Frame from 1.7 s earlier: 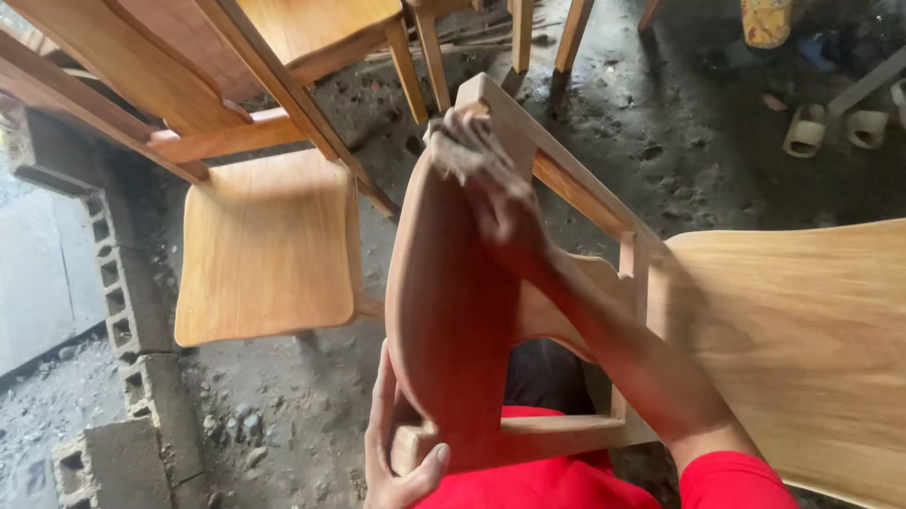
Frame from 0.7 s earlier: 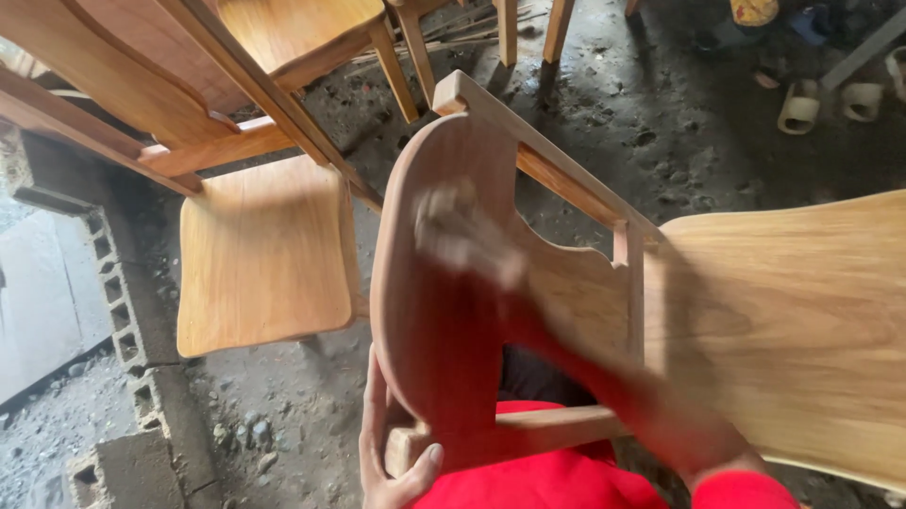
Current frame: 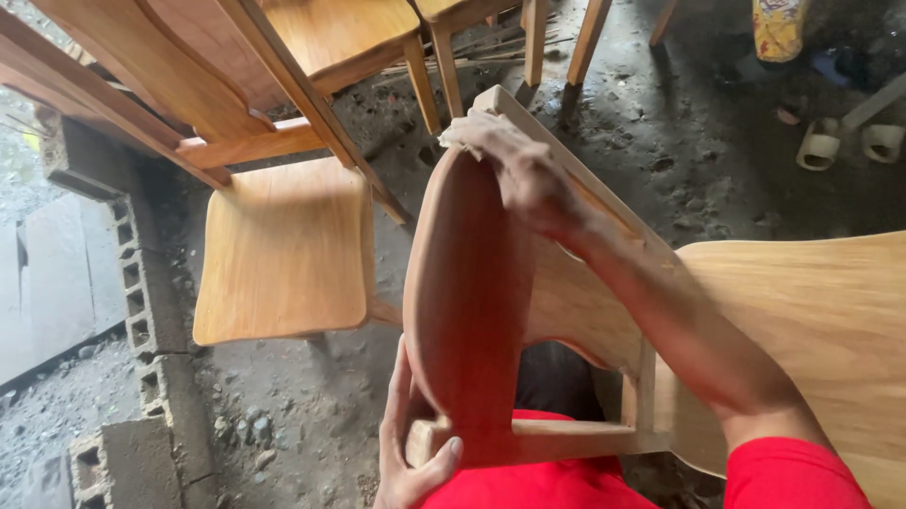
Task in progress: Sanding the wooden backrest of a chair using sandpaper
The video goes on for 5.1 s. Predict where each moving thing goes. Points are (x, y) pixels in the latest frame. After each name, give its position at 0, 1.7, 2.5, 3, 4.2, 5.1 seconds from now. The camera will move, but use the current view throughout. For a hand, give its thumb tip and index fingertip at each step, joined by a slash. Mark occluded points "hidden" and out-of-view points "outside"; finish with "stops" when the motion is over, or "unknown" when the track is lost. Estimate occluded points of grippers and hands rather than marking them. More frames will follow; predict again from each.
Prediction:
wooden chair with curved backrest: (602, 314) (596, 300) (577, 313) (591, 302) (578, 303) (595, 308)
folded piece of sandpaper: (467, 134) (426, 243) (450, 141) (466, 232) (450, 404) (482, 254)
left hand: (457, 437)/(405, 338) (459, 439)/(401, 345) (450, 441)/(417, 341) (453, 442)/(417, 344) (451, 447)/(423, 348) (432, 369)/(384, 297)
right hand: (484, 153)/(449, 135) (439, 264)/(406, 254) (470, 181)/(449, 161) (480, 285)/(457, 262) (476, 445)/(441, 423) (485, 304)/(477, 265)

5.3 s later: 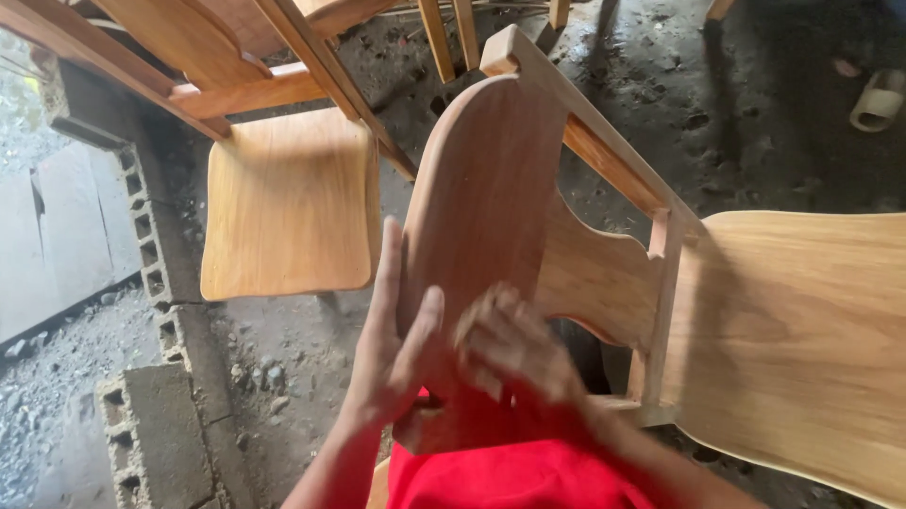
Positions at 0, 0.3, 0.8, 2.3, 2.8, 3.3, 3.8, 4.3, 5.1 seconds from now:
folded piece of sandpaper: (488, 332) (509, 247) (508, 273) (502, 325) (491, 360) (494, 347) (502, 345) (490, 341) (479, 109)
left hand: (434, 299)/(390, 227) (442, 226)/(413, 154) (445, 189)/(427, 120) (448, 205)/(428, 131) (452, 201)/(432, 123) (450, 203)/(433, 126) (452, 209)/(435, 126) (448, 204)/(434, 127) (332, 276)/(419, 201)
right hand: (486, 382)/(480, 346) (510, 299)/(505, 253) (521, 322)/(500, 281) (520, 365)/(505, 316) (510, 394)/(493, 348) (518, 385)/(498, 339) (522, 385)/(507, 335) (495, 380)/(482, 334) (497, 175)/(477, 125)

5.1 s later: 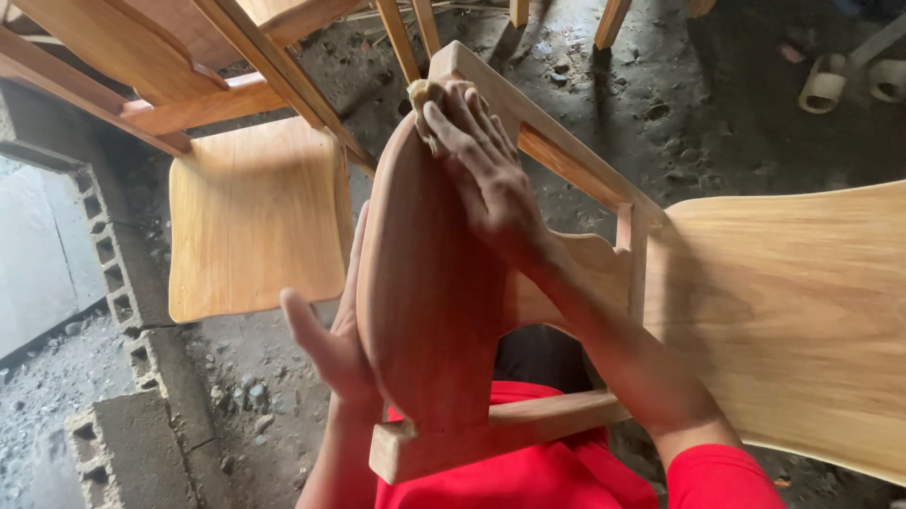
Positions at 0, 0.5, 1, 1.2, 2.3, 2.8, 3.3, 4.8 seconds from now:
wooden chair with curved backrest: (587, 283) (590, 281) (621, 262) (608, 260) hidden hidden hidden (639, 262)
folded piece of sandpaper: (430, 107) (461, 195) (506, 260) (607, 261) (616, 237) (606, 231) (670, 258) (672, 264)
left hand: (284, 289)/(373, 206) (381, 287)/(353, 215) (437, 293)/(369, 208) (431, 287)/(362, 202) unknown
right hand: (455, 173)/(429, 123) (466, 261)/(445, 213) (506, 309)/(495, 278) (590, 303)/(594, 277) (614, 245)/(602, 235) (609, 250)/(602, 228) (675, 255)/(683, 251) (668, 268)/(680, 259)

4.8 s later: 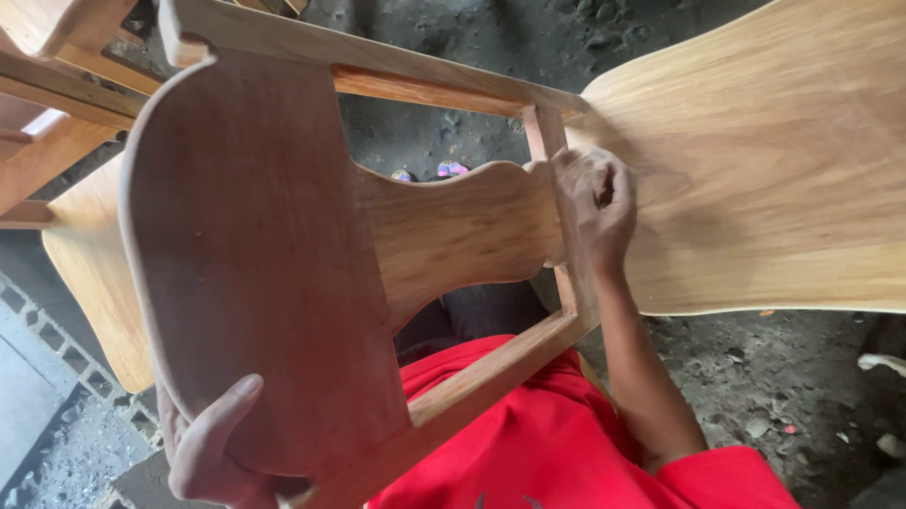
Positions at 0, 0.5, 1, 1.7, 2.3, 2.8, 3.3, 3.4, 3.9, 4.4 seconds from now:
wooden chair with curved backrest: (488, 229) (473, 231) (468, 233) (482, 227) (483, 224) (481, 226) (493, 222) (479, 221) stops
folded piece of sandpaper: (583, 173) (467, 180) (493, 165) (572, 157) (435, 176) (403, 183) (391, 202) (496, 209) (502, 240) (513, 237)
left hand: (294, 483)/(252, 385) (246, 399)/(237, 369) (248, 434)/(260, 398) (247, 386)/(255, 389) (267, 420)/(263, 387) (253, 433)/(252, 391) (233, 386)/(214, 322) (290, 463)/(248, 383) (245, 392)/(212, 337) (291, 442)/(253, 386)
right hand: (580, 179)/(591, 164) (478, 222)/(462, 185) (508, 201)/(491, 179) (557, 154)/(576, 151) (453, 248)/(444, 224) (405, 224)/(388, 180) (403, 257)/(374, 215) (493, 251)/(477, 232) (490, 282)/(489, 246) (518, 249)/(513, 225)

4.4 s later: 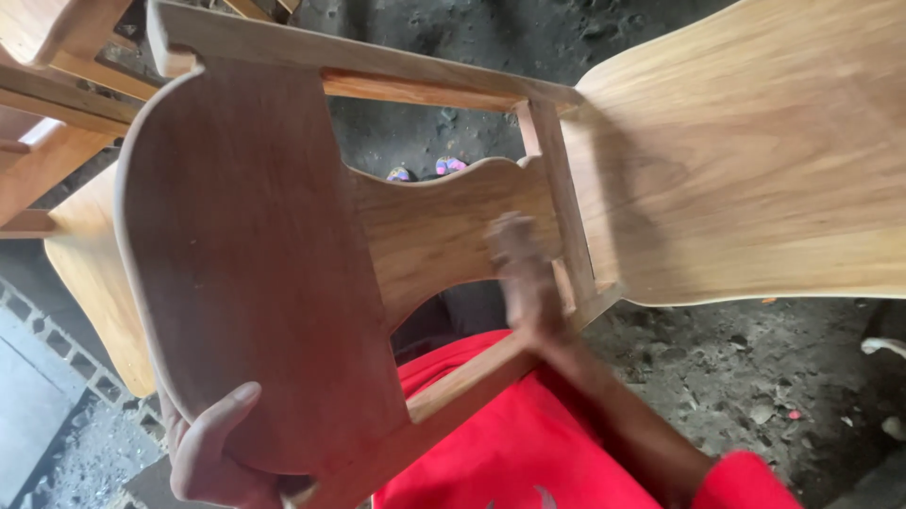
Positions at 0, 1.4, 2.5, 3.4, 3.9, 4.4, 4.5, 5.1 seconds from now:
wooden chair with curved backrest: (477, 226) (501, 225) (496, 222) (485, 218) (478, 218) (483, 217) (484, 213) (479, 219)
folded piece of sandpaper: (511, 233) hidden (407, 194) (466, 164) (528, 160) (528, 152) (544, 145) (474, 243)
left hand: (291, 446)/(252, 391) (280, 420)/(259, 389) (289, 469)/(246, 398) (242, 384)/(220, 344) (259, 398)/(238, 371) (308, 454)/(246, 390) (298, 450)/(244, 390) (269, 414)/(251, 395)
right hand: (517, 246)/(510, 222) (393, 208)/(371, 169) (406, 229)/(406, 225) (470, 205)/(460, 171) (531, 174)/(518, 150) (549, 168)/(528, 146) (552, 162)/(530, 150) (471, 294)/(462, 274)

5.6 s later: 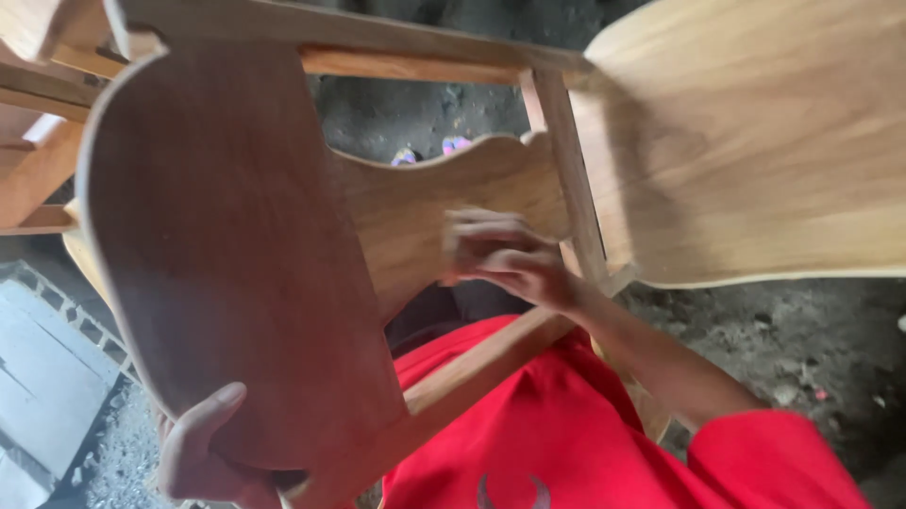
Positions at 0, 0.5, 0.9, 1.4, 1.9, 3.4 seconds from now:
folded piece of sandpaper: (460, 238) (412, 250) (470, 243) (532, 234) (576, 226) (568, 233)
left hand: (253, 417)/(232, 395) (279, 423)/(234, 391) (232, 397)/(230, 395) (213, 396)/(183, 352) (224, 387)/(192, 328) (216, 381)/(233, 329)
right hand: (467, 278)/(478, 273) (409, 292)/(418, 283) (464, 276)/(471, 276) (524, 275)/(530, 263) (568, 241)/(588, 240) (564, 245)/(558, 242)

